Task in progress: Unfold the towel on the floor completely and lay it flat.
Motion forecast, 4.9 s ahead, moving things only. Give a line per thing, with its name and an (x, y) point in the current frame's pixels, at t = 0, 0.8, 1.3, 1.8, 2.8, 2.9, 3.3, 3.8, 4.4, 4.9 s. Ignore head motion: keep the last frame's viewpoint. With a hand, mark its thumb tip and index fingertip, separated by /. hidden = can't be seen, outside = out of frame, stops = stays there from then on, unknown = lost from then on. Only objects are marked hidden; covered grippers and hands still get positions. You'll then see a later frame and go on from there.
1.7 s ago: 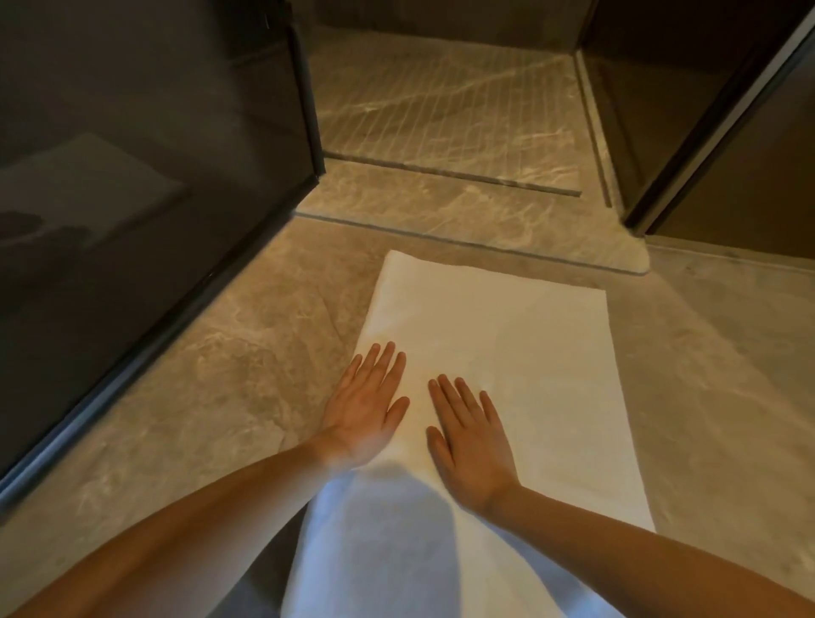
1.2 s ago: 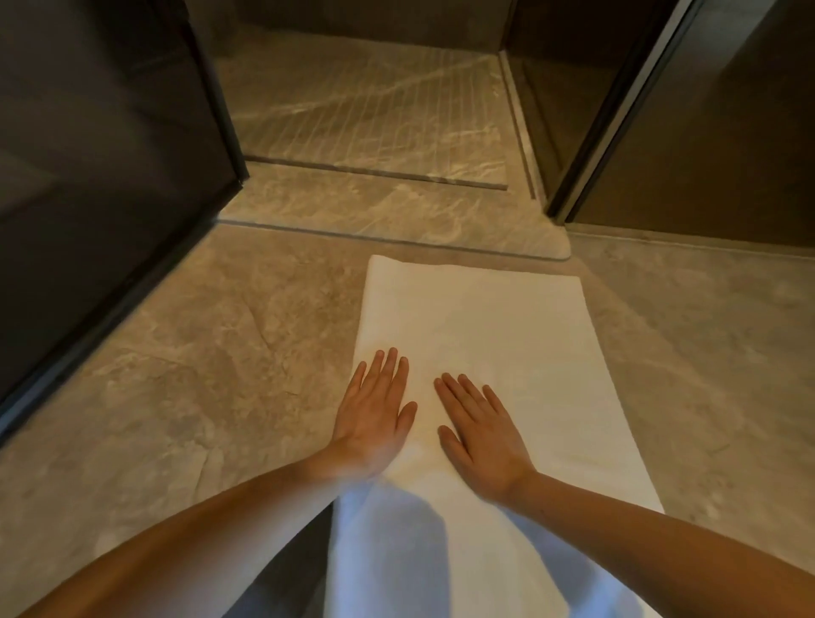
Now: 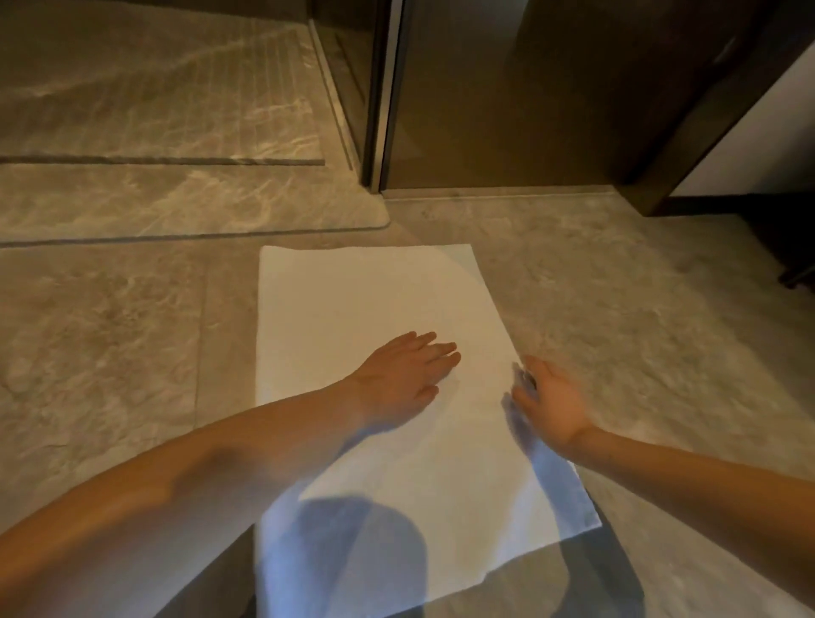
white towel: (388, 389) (375, 391) (375, 392) (374, 391) (396, 402) (400, 398) (378, 393) (289, 401) (294, 394) (303, 397)
left hand: (438, 380)/(459, 347) (484, 394)/(504, 350) (512, 348)/(517, 346) (499, 353)/(502, 341) (355, 344)/(383, 295) (324, 342)/(354, 289) (112, 350)/(151, 277) outside outside (117, 448)/(109, 398)
right hand: (513, 386)/(520, 362) (544, 409)/(539, 407) (539, 402)/(529, 392) (526, 401)/(502, 388) (383, 412)/(354, 365) (352, 414)/(320, 363) (117, 442)/(63, 378) outside outside (170, 415)/(173, 368)

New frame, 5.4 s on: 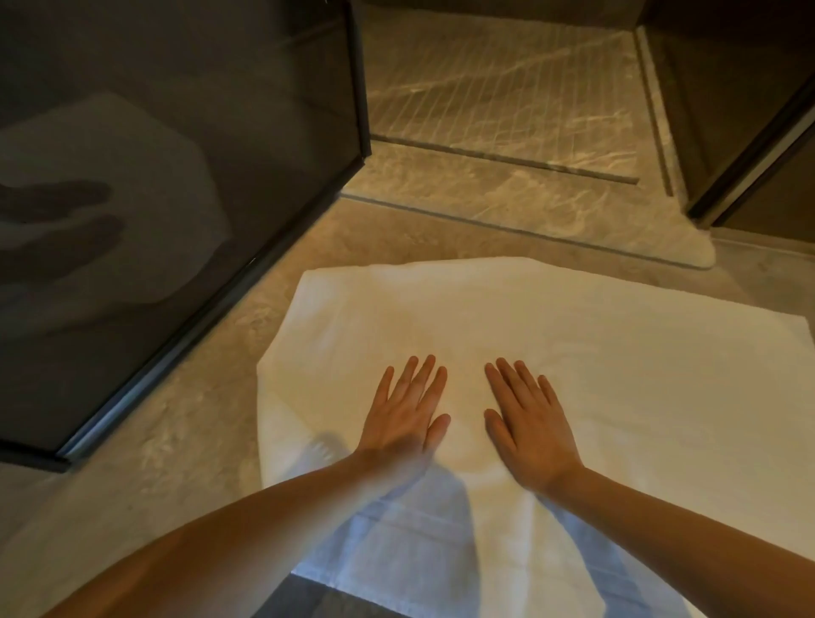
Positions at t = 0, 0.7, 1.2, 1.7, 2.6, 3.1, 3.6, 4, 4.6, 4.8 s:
white towel: (532, 414) (532, 414) (516, 387) (519, 393) (513, 384) (512, 381) (504, 375) (506, 376) (504, 368) (502, 367)
left hand: (447, 412)/(443, 365) (425, 337)/(420, 302) (368, 277)/(375, 266) (377, 288)/(379, 277) (361, 287)/(361, 285) (354, 296)/(337, 281) (331, 293)/(317, 274) (339, 303)/(324, 282) (346, 309)/(351, 290) (346, 307)/(350, 283)
right hand: (491, 408)/(491, 363) (443, 339)/(449, 302) (444, 336)/(449, 301) (454, 335)/(460, 300) (460, 335)/(467, 302) (461, 336)/(466, 304) (461, 337)/(468, 305) (462, 339)/(467, 308) stops

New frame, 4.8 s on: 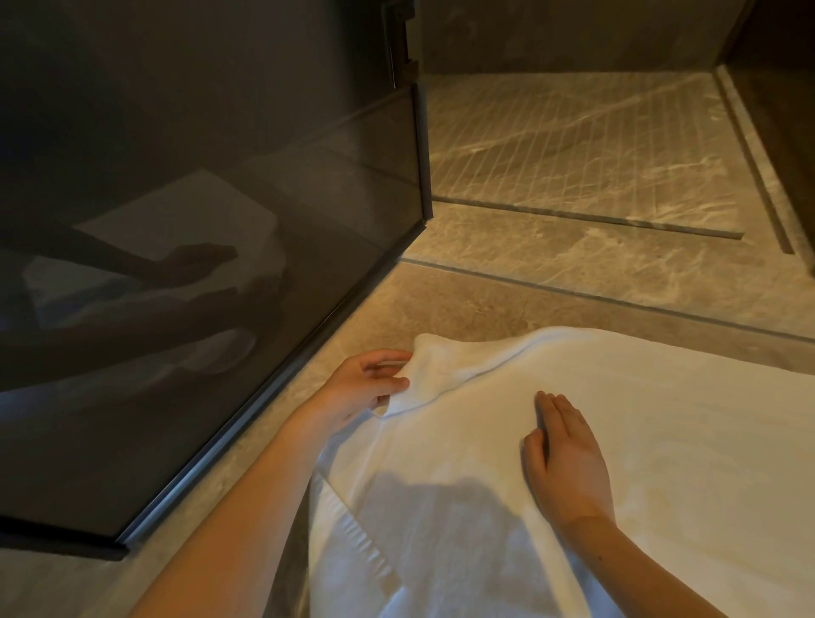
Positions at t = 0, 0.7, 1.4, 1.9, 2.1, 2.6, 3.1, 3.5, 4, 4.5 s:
white towel: (592, 474) (593, 479) (608, 473) (608, 473) (608, 473) (618, 528) (598, 541) (588, 558) (564, 569) (644, 604)
left hand: (408, 388)/(412, 360) (397, 391)/(399, 364) (486, 360)/(484, 323) (496, 379)/(492, 343) (449, 439)/(465, 418) (381, 500)/(398, 501) (363, 546)/(373, 520) (343, 552)/(344, 540) (342, 537)/(350, 490) (384, 526)/(384, 469)
right hand: (538, 430)/(543, 396) (538, 431)/(543, 397) (536, 431)/(541, 397) (535, 429)/(541, 396) (531, 430)/(542, 396) (454, 482)/(451, 435) (407, 542)/(398, 491) (405, 541)/(395, 488) (398, 542)/(391, 486) (485, 524)/(480, 469)

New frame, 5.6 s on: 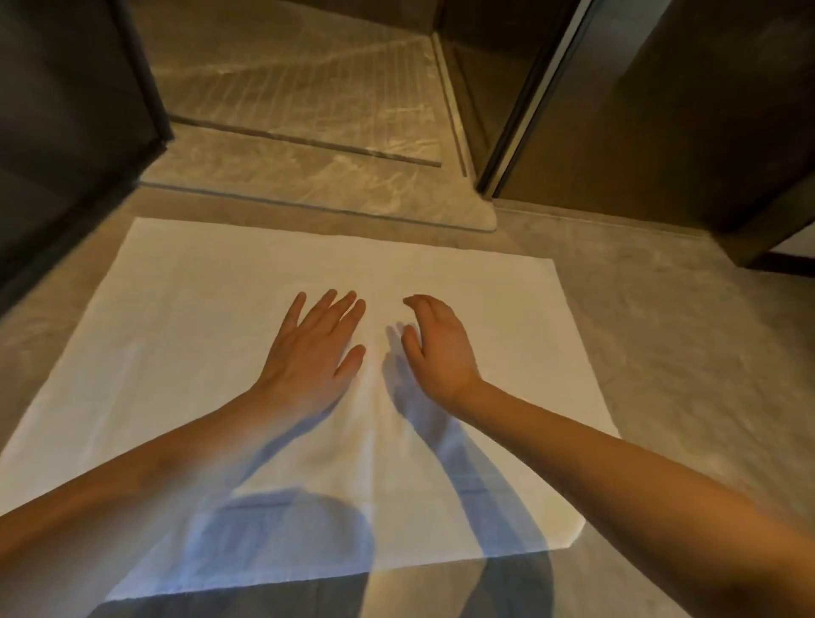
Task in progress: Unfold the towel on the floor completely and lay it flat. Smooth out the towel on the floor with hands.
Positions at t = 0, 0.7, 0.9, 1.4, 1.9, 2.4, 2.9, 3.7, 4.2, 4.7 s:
white towel: (331, 376) (373, 356) (380, 350) (369, 349) (364, 351) (344, 358) (377, 358) stops
left hand: (360, 341)/(359, 299) (514, 431)/(522, 390) (520, 443)/(533, 403) (516, 443)/(528, 403) (514, 445)/(523, 408) (517, 444)/(528, 405) (344, 323)/(339, 285) (268, 290)/(264, 256) (203, 266)/(198, 236) (199, 254)/(184, 224)
right hand: (411, 325)/(409, 305) (604, 428)/(620, 403) (609, 429)/(629, 404) (615, 441)/(615, 420) (618, 421)/(618, 432) (625, 431)/(633, 433) (383, 334)/(386, 303) (293, 296)/(297, 266) stops

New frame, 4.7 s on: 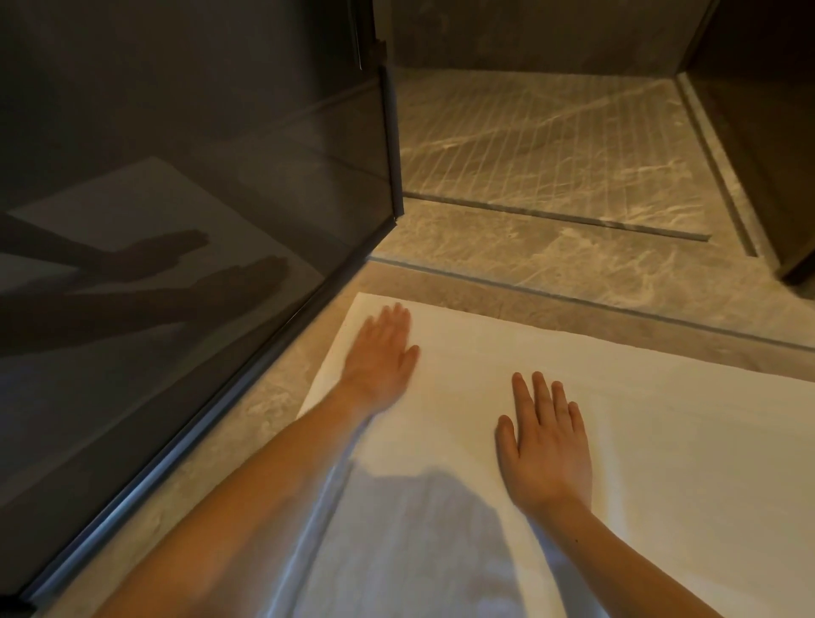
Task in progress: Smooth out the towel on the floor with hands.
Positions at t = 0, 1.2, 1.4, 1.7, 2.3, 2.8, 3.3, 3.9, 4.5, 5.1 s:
left hand: (414, 342)/(404, 307) (363, 402)/(363, 359) (369, 400)/(358, 360) (485, 530)/(480, 471) (417, 516)/(416, 455) (316, 487)/(307, 432) outside/(419, 559) outside/(249, 538) (534, 485)/(541, 426) (545, 420)/(548, 379)
right hand: (508, 414)/(523, 372) (527, 435)/(535, 389) (524, 436)/(533, 388) (523, 446)/(533, 397) (497, 515)/(509, 455) (496, 513)/(509, 455) outside/(467, 559) outside/(469, 561) (574, 529)/(593, 470) (564, 426)/(571, 388)

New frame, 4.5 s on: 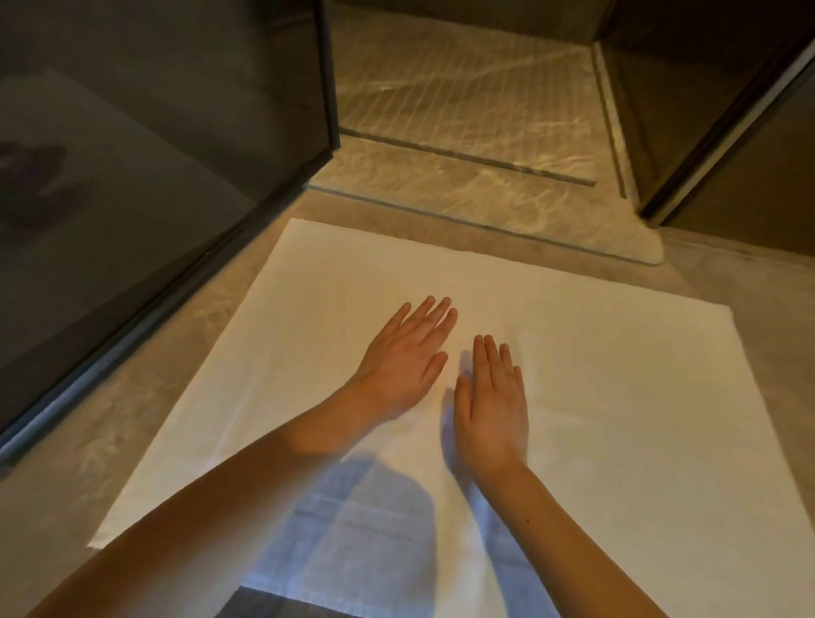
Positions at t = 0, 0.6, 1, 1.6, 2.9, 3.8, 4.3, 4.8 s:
left hand: (441, 349)/(449, 308) (456, 313)/(461, 284) (456, 313)/(460, 283) (460, 313)/(462, 283) (417, 380)/(423, 342) (363, 431)/(372, 386) (361, 430)/(373, 385) (369, 438)/(375, 387)
right hand: (467, 372)/(484, 335) (469, 314)/(477, 288) (532, 340)/(543, 310) (606, 360)/(617, 332) (606, 438)/(626, 406) (380, 434)/(392, 389) (490, 461)/(509, 416) (593, 491)/(616, 455)

